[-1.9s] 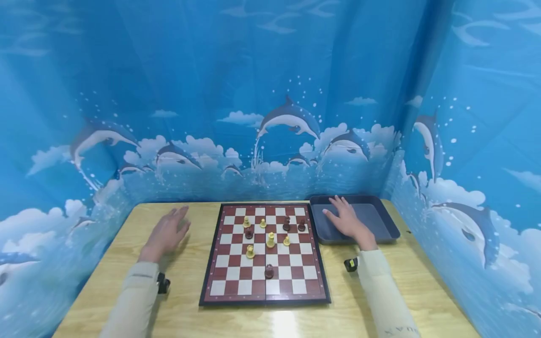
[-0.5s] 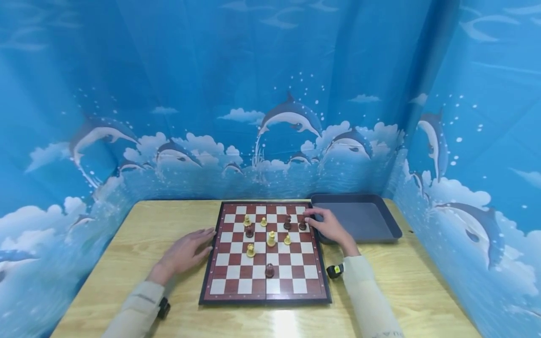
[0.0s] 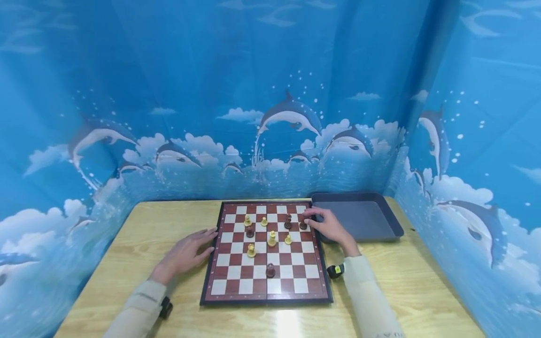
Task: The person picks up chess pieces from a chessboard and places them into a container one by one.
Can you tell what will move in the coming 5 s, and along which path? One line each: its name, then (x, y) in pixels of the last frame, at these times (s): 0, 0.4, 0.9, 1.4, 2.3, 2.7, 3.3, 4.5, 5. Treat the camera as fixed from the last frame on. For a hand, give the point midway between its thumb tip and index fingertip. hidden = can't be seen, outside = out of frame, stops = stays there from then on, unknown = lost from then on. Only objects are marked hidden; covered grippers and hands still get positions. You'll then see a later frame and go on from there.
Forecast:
small dark chess piece: (303, 224) (303, 225) (303, 225) (303, 225) (303, 222) (308, 219) (320, 216) (330, 219) (331, 222)
right hand: (304, 217) (302, 220) (302, 221) (302, 222) (303, 217) (308, 215) (319, 211) (329, 215) (330, 216)

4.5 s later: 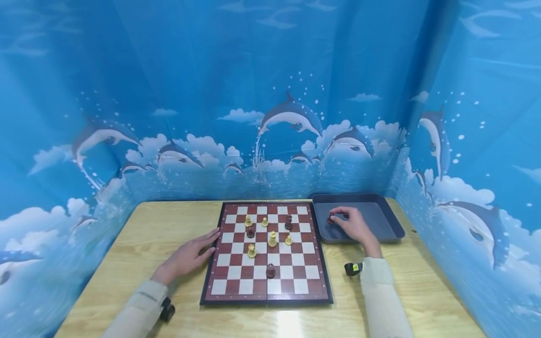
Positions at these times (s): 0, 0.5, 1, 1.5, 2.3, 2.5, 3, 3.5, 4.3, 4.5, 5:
taller dark chess piece: (289, 223) (289, 223) (289, 223) (289, 223) (289, 223) (289, 223) (289, 223) (288, 223) (288, 223) (288, 217) (292, 212)
right hand: (329, 215) (331, 217) (331, 217) (330, 215) (309, 213) (305, 213) (294, 213) (287, 217) (286, 219) (288, 212) (291, 209)

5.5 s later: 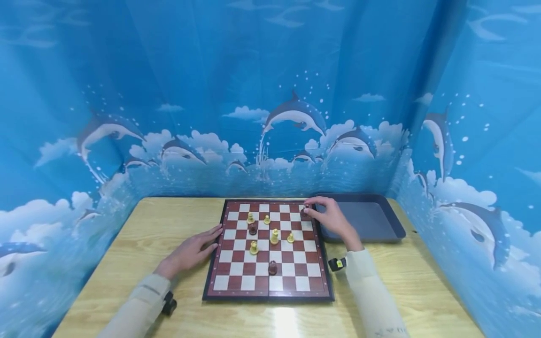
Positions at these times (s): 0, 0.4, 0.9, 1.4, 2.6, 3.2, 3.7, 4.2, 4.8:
taller dark chess piece: (304, 210) (322, 209) (336, 209) (346, 212) (346, 222) stops
right hand: (303, 207) (322, 204) (337, 203) (347, 205) (348, 212) (342, 206) (326, 207) (310, 211) (293, 228)

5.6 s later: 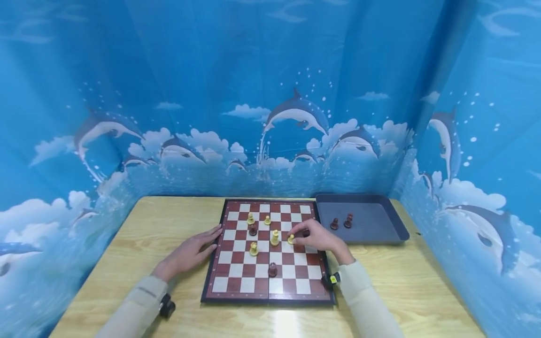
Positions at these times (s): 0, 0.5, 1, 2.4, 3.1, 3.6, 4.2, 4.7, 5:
cream chess pawn: (291, 239) (290, 241) (291, 240) (307, 217) (320, 213) (337, 210) (351, 211) (359, 213) (361, 215)
right hand: (288, 240) (290, 240) (288, 240) (306, 217) (320, 212) (336, 209) (350, 208) (359, 210) (360, 213)

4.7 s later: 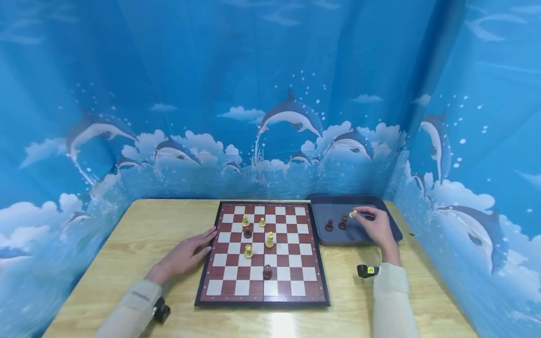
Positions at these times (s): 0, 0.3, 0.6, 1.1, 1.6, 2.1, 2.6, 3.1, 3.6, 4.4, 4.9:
cream chess pawn: (353, 214) (354, 216) (353, 219) (348, 239) stops
right hand: (353, 211) (354, 214) (353, 217) (353, 216) (351, 212) (337, 210) (316, 213) (288, 227) (275, 234) (267, 236) (269, 238)

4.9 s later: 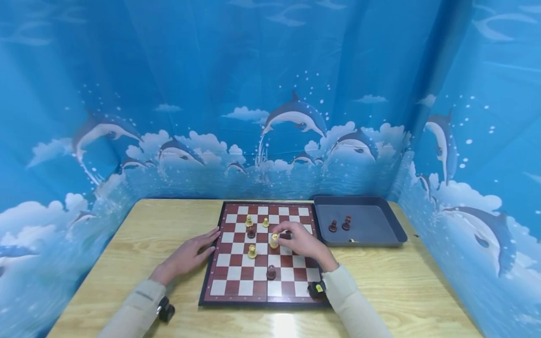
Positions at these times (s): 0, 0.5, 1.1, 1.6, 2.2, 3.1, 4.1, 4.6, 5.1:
tall cream chess piece: (274, 241) (281, 235) (291, 228) (300, 224) (318, 217) (341, 211) (359, 214) (358, 220) (358, 224)
right hand: (272, 238) (278, 232) (289, 226) (298, 222) (317, 215) (341, 209) (360, 212) stops

